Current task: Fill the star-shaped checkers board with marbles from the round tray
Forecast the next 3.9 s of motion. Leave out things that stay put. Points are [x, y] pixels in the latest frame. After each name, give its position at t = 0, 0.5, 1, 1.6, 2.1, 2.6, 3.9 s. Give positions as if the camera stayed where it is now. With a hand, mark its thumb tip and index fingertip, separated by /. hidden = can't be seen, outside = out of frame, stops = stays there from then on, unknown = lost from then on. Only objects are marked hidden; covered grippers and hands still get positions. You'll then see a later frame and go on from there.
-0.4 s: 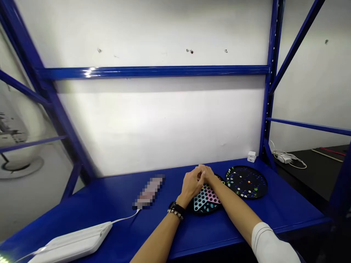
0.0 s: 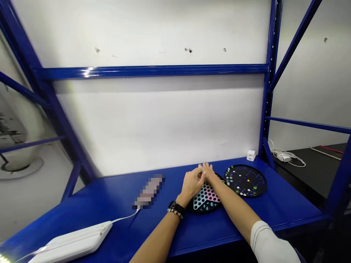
small handful of glass marbles: hidden hidden hidden [230, 169] [232, 170] hidden [240, 162]
left hand: [204, 173]/[203, 177] [205, 178]/[204, 172] [208, 181]/[205, 174] stops
right hand: [198, 173]/[198, 169] [213, 165]/[215, 163] [233, 167]/[231, 166] [230, 172]/[226, 170] [232, 172]/[230, 173] unknown

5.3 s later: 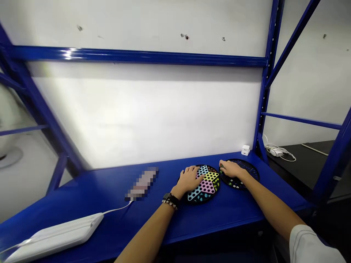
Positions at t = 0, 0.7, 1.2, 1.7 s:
left hand: [203, 174]/[201, 168] [187, 163]/[188, 161] [187, 161]/[188, 160] [191, 162]/[191, 161]
right hand: [221, 168]/[220, 167] [184, 191]/[188, 189] [182, 195]/[182, 195] [175, 195]/[180, 195]

